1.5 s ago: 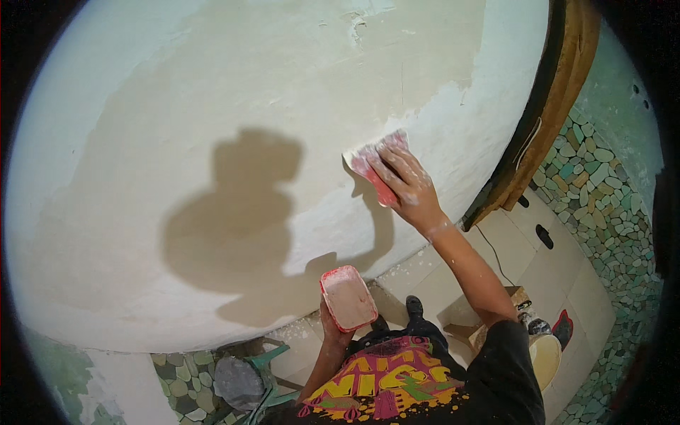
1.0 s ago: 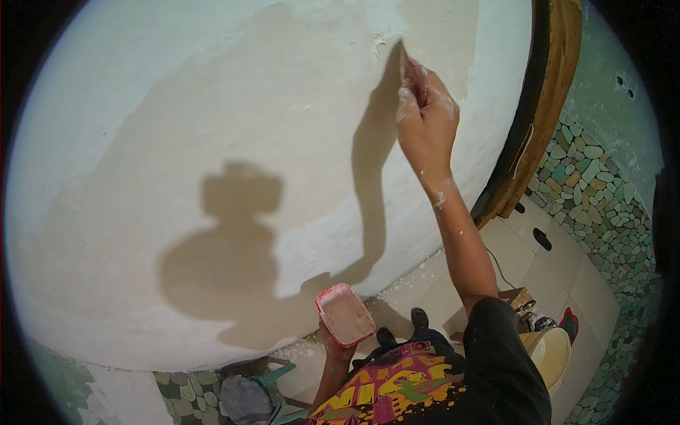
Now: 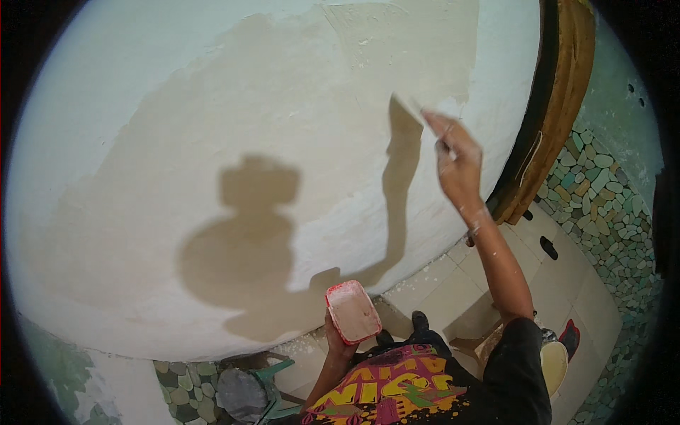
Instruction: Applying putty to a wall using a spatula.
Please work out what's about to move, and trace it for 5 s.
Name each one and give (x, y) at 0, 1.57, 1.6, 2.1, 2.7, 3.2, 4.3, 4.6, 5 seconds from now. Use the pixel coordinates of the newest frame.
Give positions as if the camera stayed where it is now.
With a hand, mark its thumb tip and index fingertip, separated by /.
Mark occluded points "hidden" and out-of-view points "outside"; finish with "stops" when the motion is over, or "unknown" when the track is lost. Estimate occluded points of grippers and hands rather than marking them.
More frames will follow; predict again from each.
red putty spatula: (433, 123) (455, 53) (458, 43) (372, 122) (323, 109) (436, 32) (231, 87) (397, 8) (259, 124)
red rectangular putty tub: (353, 311) (358, 309) (358, 310) (356, 306) (359, 302) (355, 304) (349, 302) (349, 304) (351, 296)
left hand: (328, 308)/(346, 296) (335, 310)/(350, 296) (335, 310)/(350, 296) (331, 307)/(347, 292) (334, 301)/(352, 286) (329, 304)/(347, 288) (324, 302)/(343, 286) (325, 304)/(344, 288) (324, 297)/(344, 279)
right hand: (438, 139)/(425, 111) (446, 79)/(440, 53) (454, 66)/(447, 41) (393, 134)/(357, 107) (330, 137)/(296, 110) (433, 46)/(428, 18) (262, 103)/(227, 68) (402, 29)/outside (293, 149)/(257, 111)

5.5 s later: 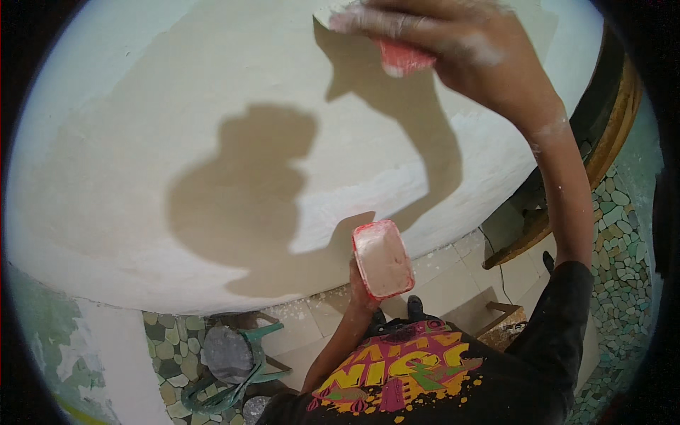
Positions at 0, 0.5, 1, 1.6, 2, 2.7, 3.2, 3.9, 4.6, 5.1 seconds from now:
red putty spatula: (382, 32) (466, 120) (459, 125) (518, 76) (411, 163) (450, 102) (487, 44) (497, 42) (435, 157) (435, 195)
red rectangular putty tub: (382, 259) (376, 268) (378, 267) (371, 268) (372, 264) (365, 264) (368, 265) (373, 265) (370, 267) (367, 272)
left hand: (354, 253)/(380, 239) (349, 263)/(374, 248) (352, 262)/(373, 250) (349, 264)/(369, 255) (349, 259)/(370, 251) (342, 261)/(362, 251) (345, 261)/(365, 250) (348, 262)/(369, 250) (346, 263)/(365, 252) (343, 267)/(363, 255)
right hand: (414, 48)/(363, 14) (475, 150)/(446, 130) (467, 153)/(442, 133) (518, 92)/(518, 61) (415, 185)/(407, 154) (461, 126)/(459, 92) (499, 59)/(487, 28) (488, 66)/(480, 22) (433, 175)/(427, 158) (434, 208)/(427, 194)

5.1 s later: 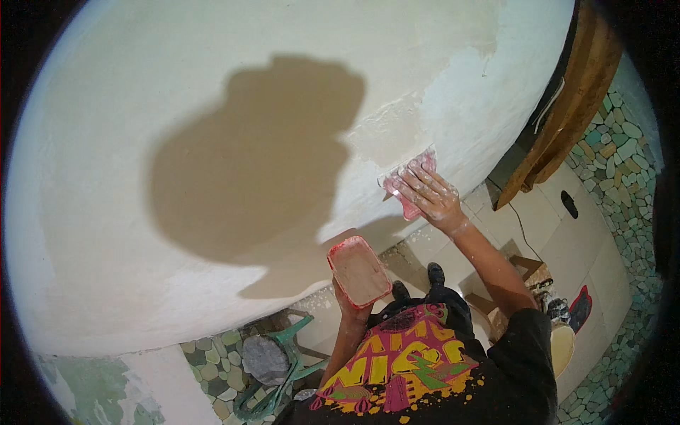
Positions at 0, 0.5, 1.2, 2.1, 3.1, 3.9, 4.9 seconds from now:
red putty spatula: (409, 182) (453, 107) (434, 141) (488, 116) (423, 175) (437, 175) (419, 184)
right hand: (412, 196)/(397, 185) (448, 124)/(451, 99) (430, 158)/(425, 132) (482, 129)/(485, 111) (422, 188)/(419, 164) (433, 180)/(432, 160) (420, 200)/(414, 171)

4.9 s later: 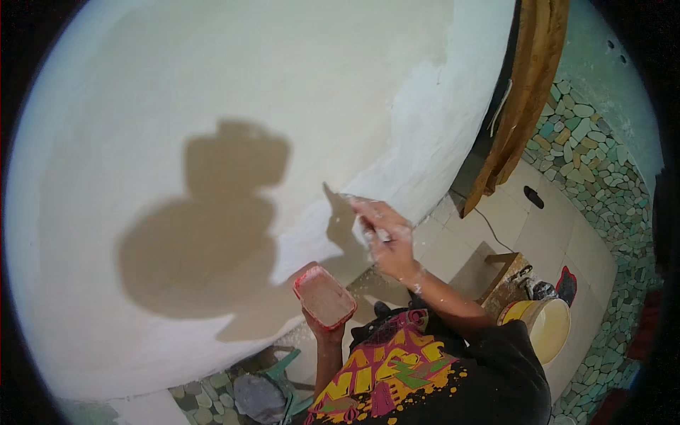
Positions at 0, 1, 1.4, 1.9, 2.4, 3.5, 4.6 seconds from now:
red putty spatula: (361, 210) (424, 134) (468, 99) (417, 110) (415, 168) (417, 99) (425, 141)
red rectangular putty tub: (324, 297) (369, 267) (362, 274) (353, 283) (380, 270) (369, 284) (381, 274)
left hand: (302, 300)/(315, 283) (344, 270)/(356, 253) unknown
right hand: (365, 224)/(354, 200) (426, 150)/(424, 132) (458, 115)/(463, 98) (414, 130)/(414, 103) (419, 179)/(414, 157) (416, 111)/(410, 78) (426, 152)/(416, 129)

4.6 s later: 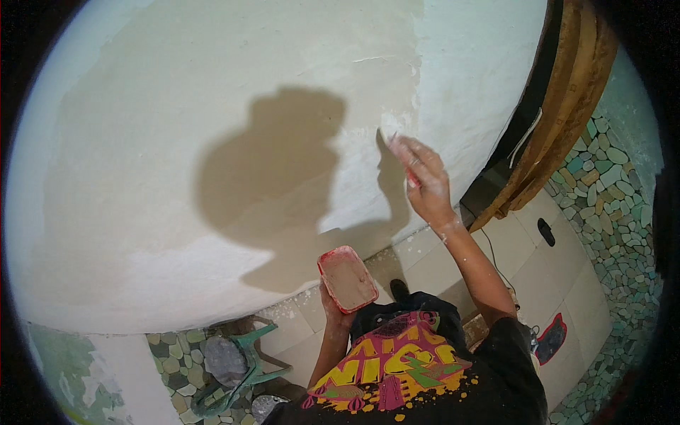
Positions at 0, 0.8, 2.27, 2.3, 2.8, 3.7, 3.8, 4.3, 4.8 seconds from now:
red putty spatula: (403, 156) (350, 134) (344, 177) (350, 179) (376, 144) (317, 180) (321, 188) (392, 157) (420, 134)
right hand: (405, 168)/(391, 142) (374, 156)/(339, 117) (344, 199)/(328, 168) (350, 203)/(333, 176) (368, 171)/(357, 148) (340, 193)/(322, 160) (337, 201)/(314, 171) (389, 179)/(377, 156) (416, 157)/(416, 122)

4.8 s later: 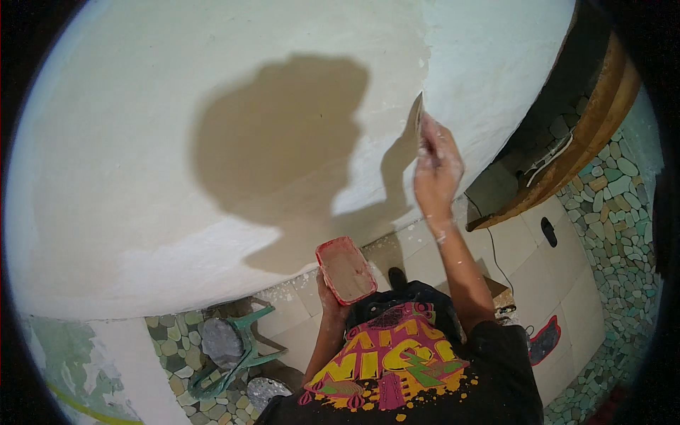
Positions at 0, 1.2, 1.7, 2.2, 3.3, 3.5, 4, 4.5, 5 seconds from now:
red putty spatula: (424, 130) (431, 144) (350, 153) (389, 157) (396, 187) (433, 170) (429, 166) (375, 181) (418, 165)
red rectangular putty tub: (345, 270) (353, 266) (349, 266) (349, 268) (309, 271) (307, 273) (316, 270) (348, 260) (357, 251)
left hand: (319, 268)/(338, 254) (322, 262)/(342, 251) (321, 261)/(339, 248) (321, 266)/(339, 253) (285, 270)/(303, 255) (283, 269)/(300, 256) (293, 268)/(311, 253) (321, 258)/(341, 245) (329, 247)/(349, 235)
right hand: (419, 153)/(420, 117) (422, 157)/(424, 130) (365, 174)/(351, 135) (384, 180)/(375, 161) (393, 193)/(390, 171) (433, 176)/(427, 153) (428, 178)/(425, 158) (382, 198)/(378, 162) (413, 188)/(407, 164)

